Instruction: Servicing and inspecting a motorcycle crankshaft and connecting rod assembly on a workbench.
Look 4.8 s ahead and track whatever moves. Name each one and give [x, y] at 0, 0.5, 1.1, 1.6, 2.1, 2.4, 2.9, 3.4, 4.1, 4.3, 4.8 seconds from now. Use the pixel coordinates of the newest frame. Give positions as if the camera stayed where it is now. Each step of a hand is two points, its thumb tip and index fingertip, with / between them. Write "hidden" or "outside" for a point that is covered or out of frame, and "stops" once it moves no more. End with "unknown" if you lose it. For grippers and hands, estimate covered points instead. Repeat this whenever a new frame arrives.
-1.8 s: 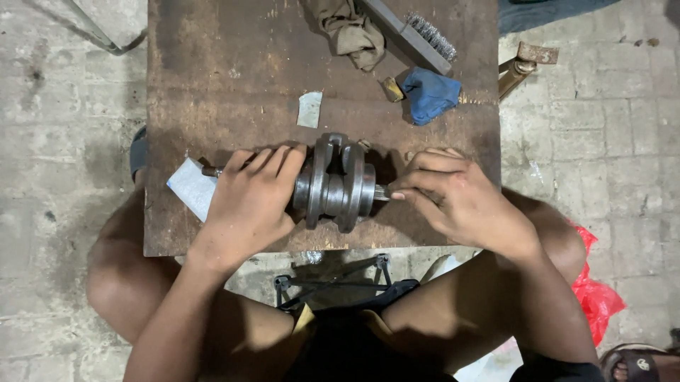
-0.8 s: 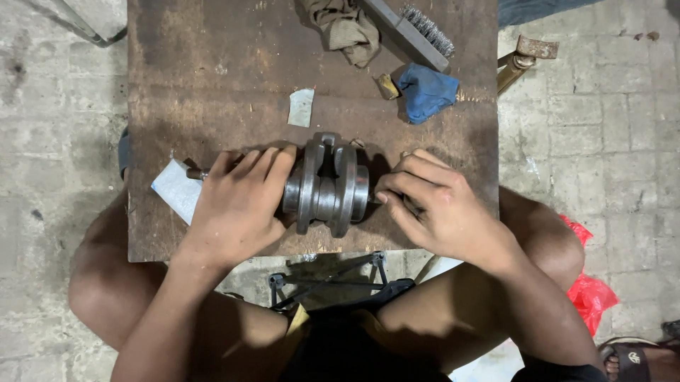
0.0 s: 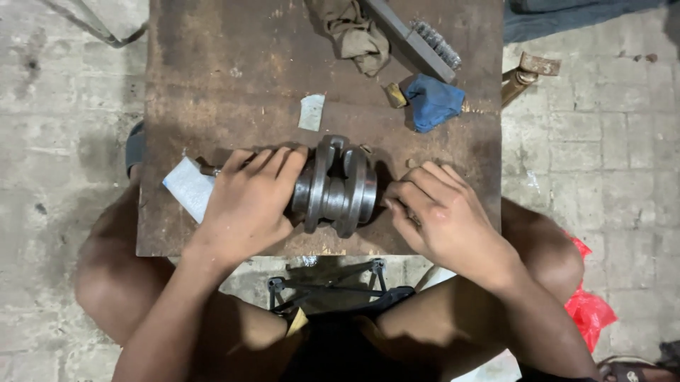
steel crankshaft with connecting rod: [335, 193] [336, 193] [335, 194] [335, 199] [337, 180] [335, 170] [340, 190] [342, 177] [340, 183] [340, 187] [347, 178]
blue rag: [433, 102] [433, 102] [433, 102] [433, 102] [433, 102] [433, 102] [433, 102] [433, 102] [433, 102] [443, 96] [389, 189]
left hand: [270, 206]/[301, 163] [268, 204]/[300, 163] [275, 212]/[303, 161] [280, 214]/[271, 166] [282, 204]/[262, 180] [272, 185]/[263, 164] [353, 219]/[341, 153] [349, 210]/[307, 156] [339, 212]/[305, 169] [336, 204]/[319, 152] [341, 184]/[321, 152]
right hand: [391, 200]/[393, 198] [380, 200]/[380, 196] [385, 201]/[381, 194] [406, 212]/[414, 209] [413, 199]/[414, 197] [416, 197]/[417, 194] [420, 187]/[412, 175] [412, 181]/[407, 180] [428, 131]/[442, 91] [446, 103]/[448, 105] [388, 208]/[393, 217]

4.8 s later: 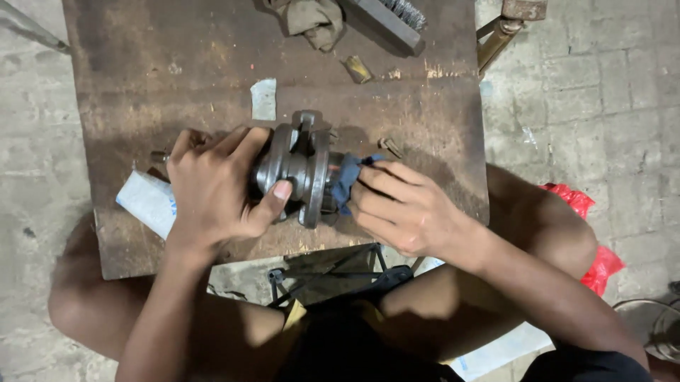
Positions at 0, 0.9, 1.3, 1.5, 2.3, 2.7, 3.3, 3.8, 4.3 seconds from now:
blue rag: [350, 179] [351, 171] [363, 198] [374, 196] [412, 182] [375, 205] [368, 192] [418, 188] [367, 165]
left hand: [286, 186]/[269, 149] [287, 195]/[258, 160] [287, 197]/[258, 157] [288, 195]/[261, 153] [287, 203]/[259, 157] [285, 202]/[261, 151] [290, 189]/[263, 150] [288, 190]/[261, 150] [286, 166]/[257, 152]
right hand: [348, 202]/[357, 210] [372, 178]/[361, 187] [354, 206]/[344, 193] [341, 201]/[345, 194] [389, 200]/[391, 181] [352, 211]/[368, 215] [342, 197]/[346, 178] [405, 185]/[415, 186] [367, 173]/[354, 184]

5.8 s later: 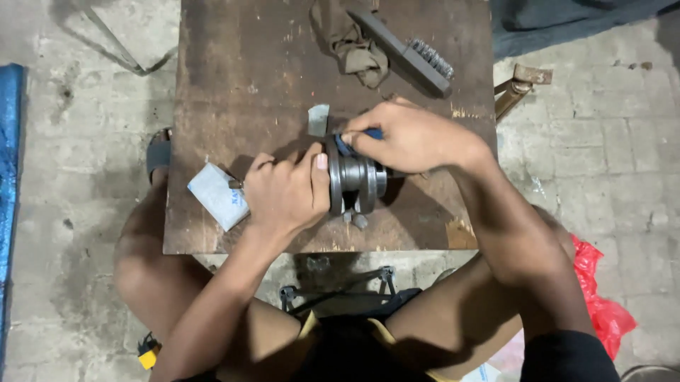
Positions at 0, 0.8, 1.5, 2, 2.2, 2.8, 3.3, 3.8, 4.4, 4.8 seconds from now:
steel crankshaft with connecting rod: [351, 177] [348, 161] [323, 153] [321, 158] [322, 157] [324, 158] [334, 156] [333, 159] [328, 153] [326, 154]
blue rag: [359, 138] [429, 194] [450, 170] stops
small folded dark sandpaper strip: [421, 157] [421, 157] [421, 157] hidden hidden hidden [350, 191] [345, 187] [337, 176] [342, 184]
left hand: [320, 163]/[316, 153] [317, 125]/[303, 167] [295, 117]/[288, 161] [289, 126]/[294, 175] [283, 126]/[283, 174] [279, 147]/[287, 140] [319, 197]/[280, 143] [342, 193]/[330, 124] [335, 182]/[323, 118] [335, 181]/[321, 116]
right hand: [353, 138]/[350, 145] [422, 198]/[410, 189] [449, 165]/[452, 162] [415, 174]/[421, 170] [410, 170]/[416, 170] [402, 165]/[400, 166] [350, 214]/[343, 209] [364, 240]/[350, 191] [364, 237]/[341, 181] [368, 241]/[344, 186]

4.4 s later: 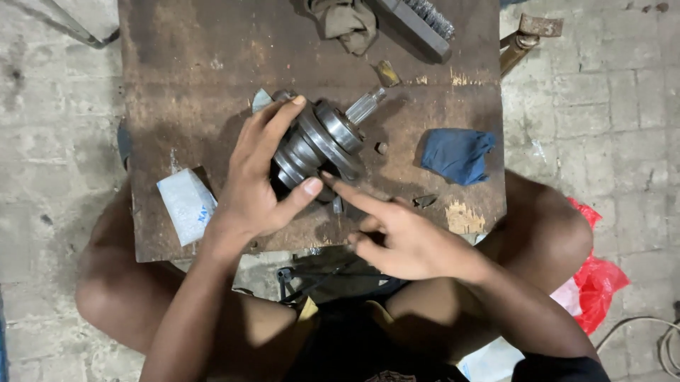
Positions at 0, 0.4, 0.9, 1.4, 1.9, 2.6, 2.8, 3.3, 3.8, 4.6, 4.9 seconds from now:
small folded dark sandpaper strip: [323, 174] [330, 184] [326, 175] [327, 184] [321, 172] [323, 172] [326, 177] [330, 182] [352, 187] [332, 175] [332, 172]
left hand: [320, 185]/[300, 109] [320, 185]/[298, 107] [323, 185]/[301, 108] [317, 177]/[295, 103] [317, 174]/[296, 103] [315, 173]/[296, 101] [319, 172]/[298, 100] [319, 176]/[296, 102] [320, 183]/[300, 100] [315, 161]/[289, 106] [314, 156]/[290, 102]
right hand: [358, 241]/[329, 177] [363, 245]/[333, 183] [367, 215]/[337, 170] [368, 243]/[326, 184] [359, 237]/[328, 172] [365, 230]/[326, 170] [368, 230]/[327, 176] [347, 217]/[334, 185] [375, 196]/[360, 185] [357, 230]/[332, 172] [357, 237]/[333, 176]

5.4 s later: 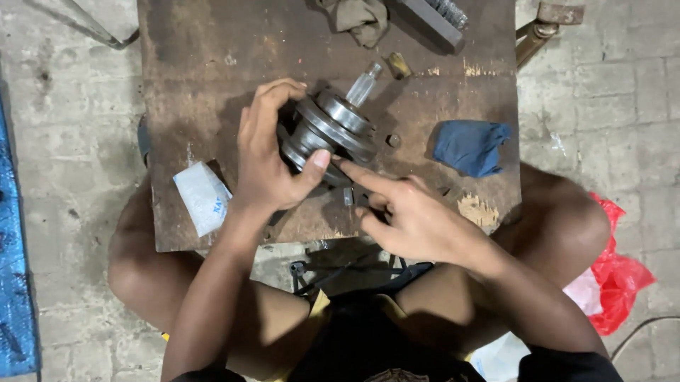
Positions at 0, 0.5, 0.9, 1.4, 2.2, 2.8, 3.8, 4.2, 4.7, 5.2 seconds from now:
steel crankshaft with connecting rod: [322, 139] [321, 140] [322, 142] [322, 143] [320, 141] [324, 137] [324, 136] [328, 129] [326, 124] [328, 122]
small folded dark sandpaper strip: [335, 158] [346, 170] [334, 160] [346, 171] [343, 165] [343, 164] [352, 167] [379, 172] [367, 162] [357, 161]
left hand: [328, 154]/[301, 97] [321, 155]/[300, 99] [315, 153]/[303, 101] [313, 151]/[302, 98] [315, 148]/[303, 96] [316, 145]/[302, 94] [318, 148]/[304, 97] [325, 147]/[306, 98] [326, 143]/[306, 96] [327, 142]/[307, 95]
right hand: [364, 213]/[342, 158] [377, 223]/[345, 172] [364, 211]/[338, 160] [378, 220]/[343, 173] [381, 214]/[341, 163] [381, 217]/[342, 164] [392, 195]/[363, 173] [401, 182]/[385, 176] [397, 177]/[376, 160] [373, 175]/[371, 166]

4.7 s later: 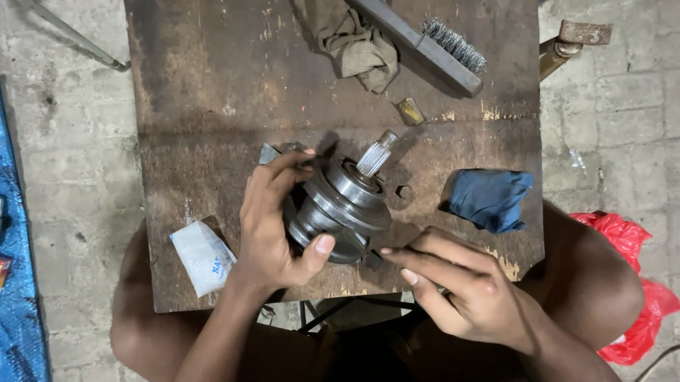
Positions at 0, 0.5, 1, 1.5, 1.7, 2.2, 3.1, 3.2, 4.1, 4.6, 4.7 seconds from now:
steel crankshaft with connecting rod: [329, 211] [331, 211] [332, 211] [332, 212] [335, 214] [340, 221] [331, 224] stops
small folded dark sandpaper strip: [375, 253] [364, 246] [361, 244] [356, 240] [350, 235] [350, 239] [347, 240] [358, 250] [353, 242] [358, 247] [344, 235]
right hand: [409, 272]/[385, 249] [382, 264]/[380, 252] [375, 263]/[369, 253] [383, 296]/[359, 241] [374, 294]/[351, 233] [374, 301]/[350, 234] [373, 300]/[344, 237] [398, 311]/[356, 257] [405, 298]/[357, 246] [401, 294]/[353, 239] [397, 291]/[352, 239]

